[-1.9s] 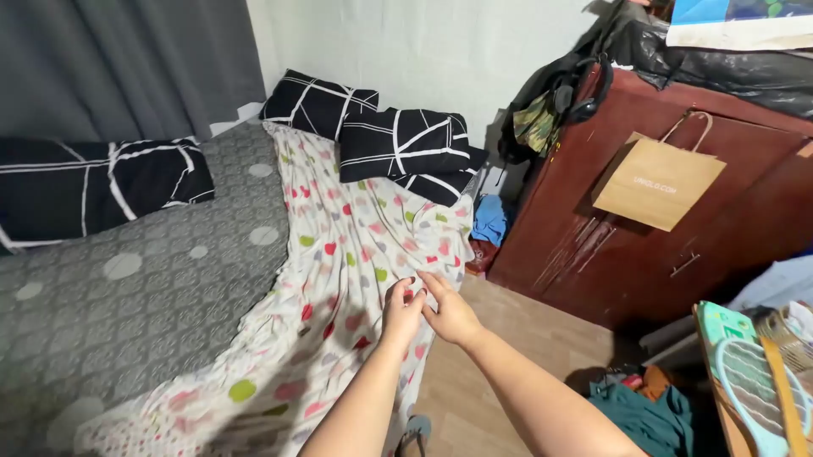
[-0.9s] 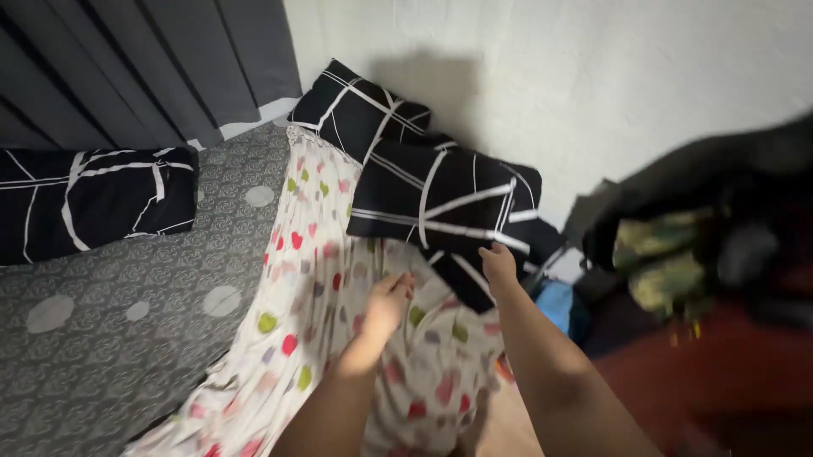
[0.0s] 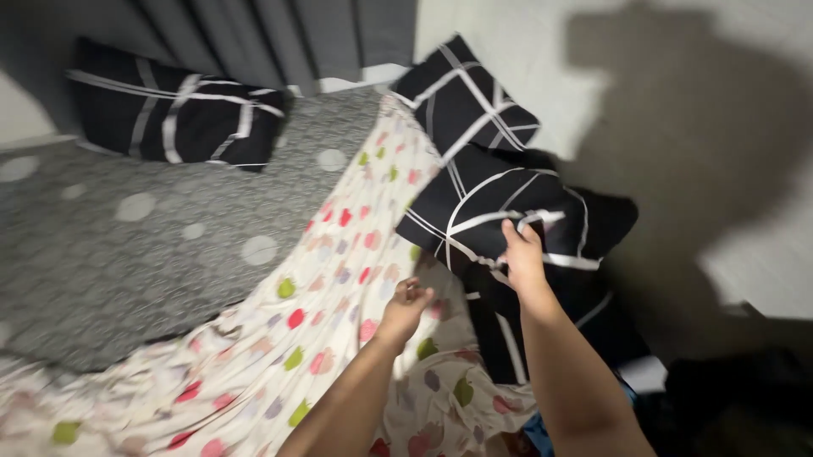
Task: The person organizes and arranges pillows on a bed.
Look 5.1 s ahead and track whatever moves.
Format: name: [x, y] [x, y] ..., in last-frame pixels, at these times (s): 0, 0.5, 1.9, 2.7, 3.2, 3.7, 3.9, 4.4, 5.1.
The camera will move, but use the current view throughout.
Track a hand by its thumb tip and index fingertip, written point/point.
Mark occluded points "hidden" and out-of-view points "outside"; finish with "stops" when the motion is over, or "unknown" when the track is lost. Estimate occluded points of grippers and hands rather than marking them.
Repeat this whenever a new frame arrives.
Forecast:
black pillow with white lines: [508, 218] [291, 260] [135, 318] stops
black pillow with white lines: [559, 328] [559, 328] [559, 328] [525, 255] [492, 219] [220, 280] [54, 313] [4, 452] outside
left hand: [429, 292]/[416, 279] [236, 287]/[199, 287] [432, 298]/[422, 287] [522, 315]/[505, 304] [455, 272]/[435, 271] [185, 364]/[221, 327] outside [115, 397]/[92, 401] [108, 267]/[111, 255]
right hand: [506, 221]/[504, 227] [221, 237]/[212, 233] [464, 285]/[466, 282] [579, 315]/[610, 316] [506, 234]/[507, 213] [218, 289]/[198, 243] [65, 297]/[43, 247] [130, 368]/[134, 359] [143, 247]/[148, 226]

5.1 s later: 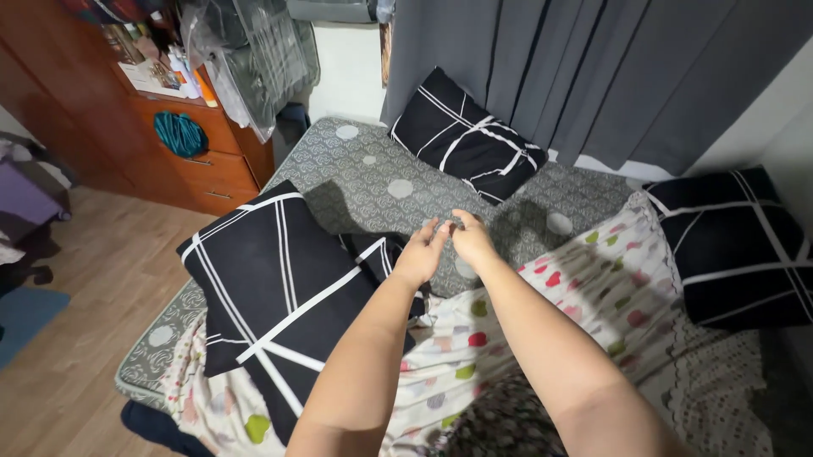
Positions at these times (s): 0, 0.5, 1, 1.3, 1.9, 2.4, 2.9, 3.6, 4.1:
black pillow with white lines: [466, 137] [466, 137] [466, 137] [466, 137] [472, 128] [498, 114] [447, 97] [303, 214] [302, 212]
left hand: [447, 227]/[434, 218] [485, 166]/[470, 161] [502, 174]/[486, 166] [495, 188]/[481, 178] [486, 199]/[471, 191] [458, 161]/[452, 176] [370, 129]/[390, 111] [341, 236]/[338, 230] [386, 250]/[357, 229]
right hand: [449, 222]/[454, 209] [484, 173]/[489, 161] [488, 191]/[490, 177] [488, 193]/[487, 177] [486, 193]/[487, 181] [495, 129]/[503, 127] [460, 143]/[479, 145] [354, 268]/[349, 266] [375, 228]/[373, 227]

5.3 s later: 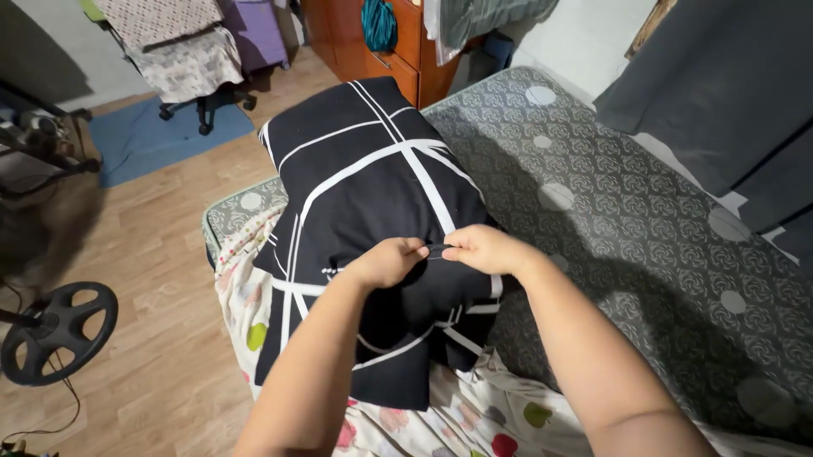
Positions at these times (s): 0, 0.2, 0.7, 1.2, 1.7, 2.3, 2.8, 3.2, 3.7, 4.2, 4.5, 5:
black pillow with white lines: [379, 203] [366, 202] [358, 321] [358, 321] [358, 321] [358, 321] [358, 321] [358, 321] [358, 321] [358, 321] [358, 321] hidden
black pillow with white lines: hidden hidden hidden outside outside outside outside [558, 163] [371, 188] [382, 196] [386, 202] [376, 205]
left hand: [424, 246]/[423, 252] [400, 263]/[394, 266] [458, 267]/[464, 246] outside outside outside outside [434, 220]/[390, 159] [338, 271]/[302, 215] [339, 232]/[325, 183] [364, 203]/[349, 162] [364, 180]/[355, 156]
right hand: [445, 253]/[453, 256] [434, 229]/[448, 231] [486, 275]/[500, 251] outside outside outside outside [611, 339]/[606, 277] [420, 284]/[442, 279] [412, 294]/[446, 314] [442, 149]/[476, 140] [382, 209]/[406, 170]

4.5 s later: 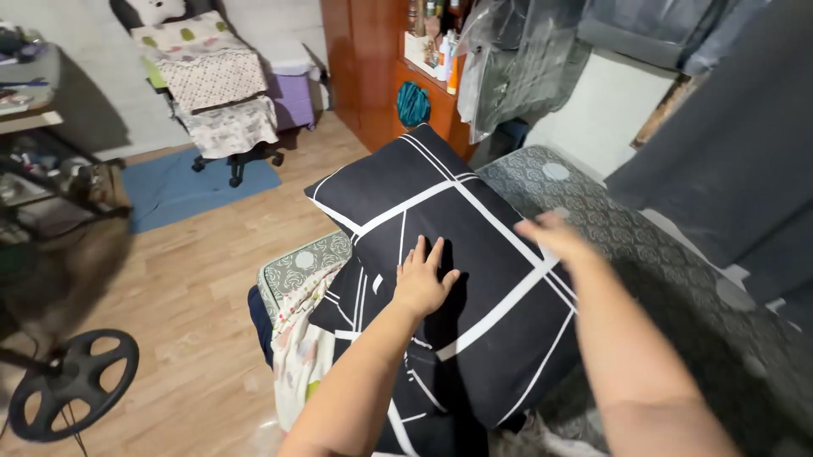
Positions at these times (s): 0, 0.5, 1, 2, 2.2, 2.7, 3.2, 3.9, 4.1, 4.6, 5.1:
black pillow with white lines: [451, 267] [433, 261] stops
left hand: [457, 273]/[439, 236] [450, 252]/[435, 228] [392, 207]/[359, 182] [422, 234]/[392, 209] [423, 236]/[393, 212] [427, 242]/[398, 223] [431, 241]/[404, 214] [433, 245]/[406, 218] [432, 243]/[404, 216] [430, 241]/[402, 215] [362, 186]/[339, 175]
right hand: [517, 227]/[539, 218] [460, 277]/[480, 242] [462, 258]/[476, 240] [426, 166]/[439, 150] [375, 178]/[375, 149] [425, 178]/[424, 161] [470, 191]/[484, 176] [438, 196]/[448, 177] [430, 197]/[438, 178] [461, 172]/[482, 153] [441, 206]/[463, 182]

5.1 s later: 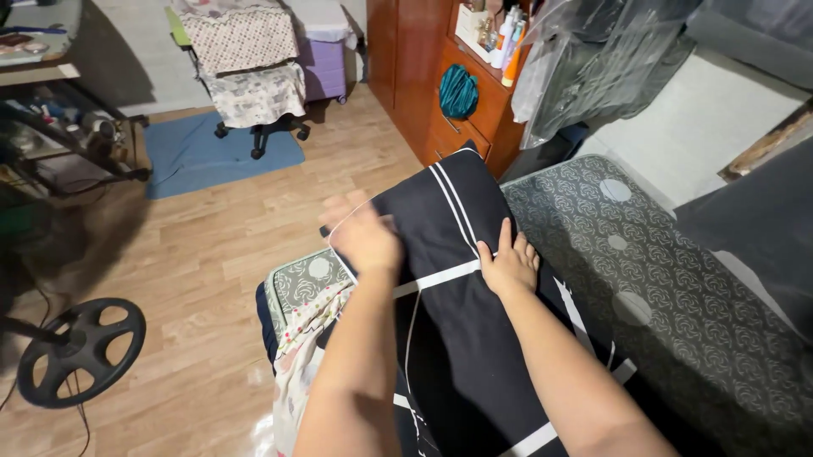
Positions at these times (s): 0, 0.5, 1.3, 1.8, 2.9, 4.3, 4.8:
left hand: [388, 217]/[363, 199] [458, 260]/[442, 214] [443, 228]/[414, 188] [440, 227]/[432, 221] [447, 281]/[450, 241] [461, 249]/[454, 218] [442, 252]/[432, 223]
right hand: [480, 243]/[510, 216] [485, 247]/[514, 220] [486, 253]/[515, 228] [483, 258]/[511, 232] [481, 259]/[511, 232] [597, 282]/[634, 270] [552, 334]/[571, 305]

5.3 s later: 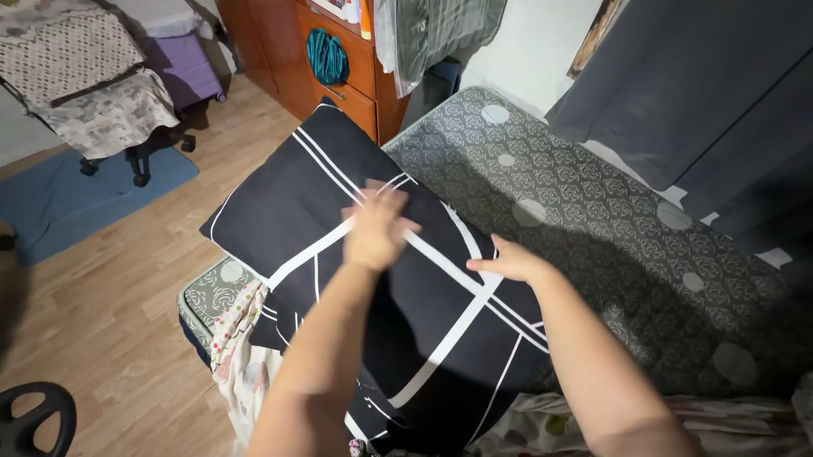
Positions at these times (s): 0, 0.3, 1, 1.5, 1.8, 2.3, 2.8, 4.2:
black pillow with white lines: [381, 267] [381, 267] [381, 267] [381, 267] [381, 267] [381, 267] [381, 267] [376, 224]
left hand: [408, 226]/[402, 197] [458, 261]/[459, 231] [327, 206]/[291, 184] [442, 286]/[431, 245] [248, 299]/[202, 300] [231, 276]/[199, 254] [278, 297]/[269, 267] [487, 310]/[449, 275]
right hand: [472, 265]/[491, 235] [470, 275]/[476, 247] [379, 304]/[386, 274] [480, 231]/[493, 214] [460, 229]/[476, 210] [355, 269]/[351, 240] [334, 373]/[325, 356] [524, 258]/[537, 249]

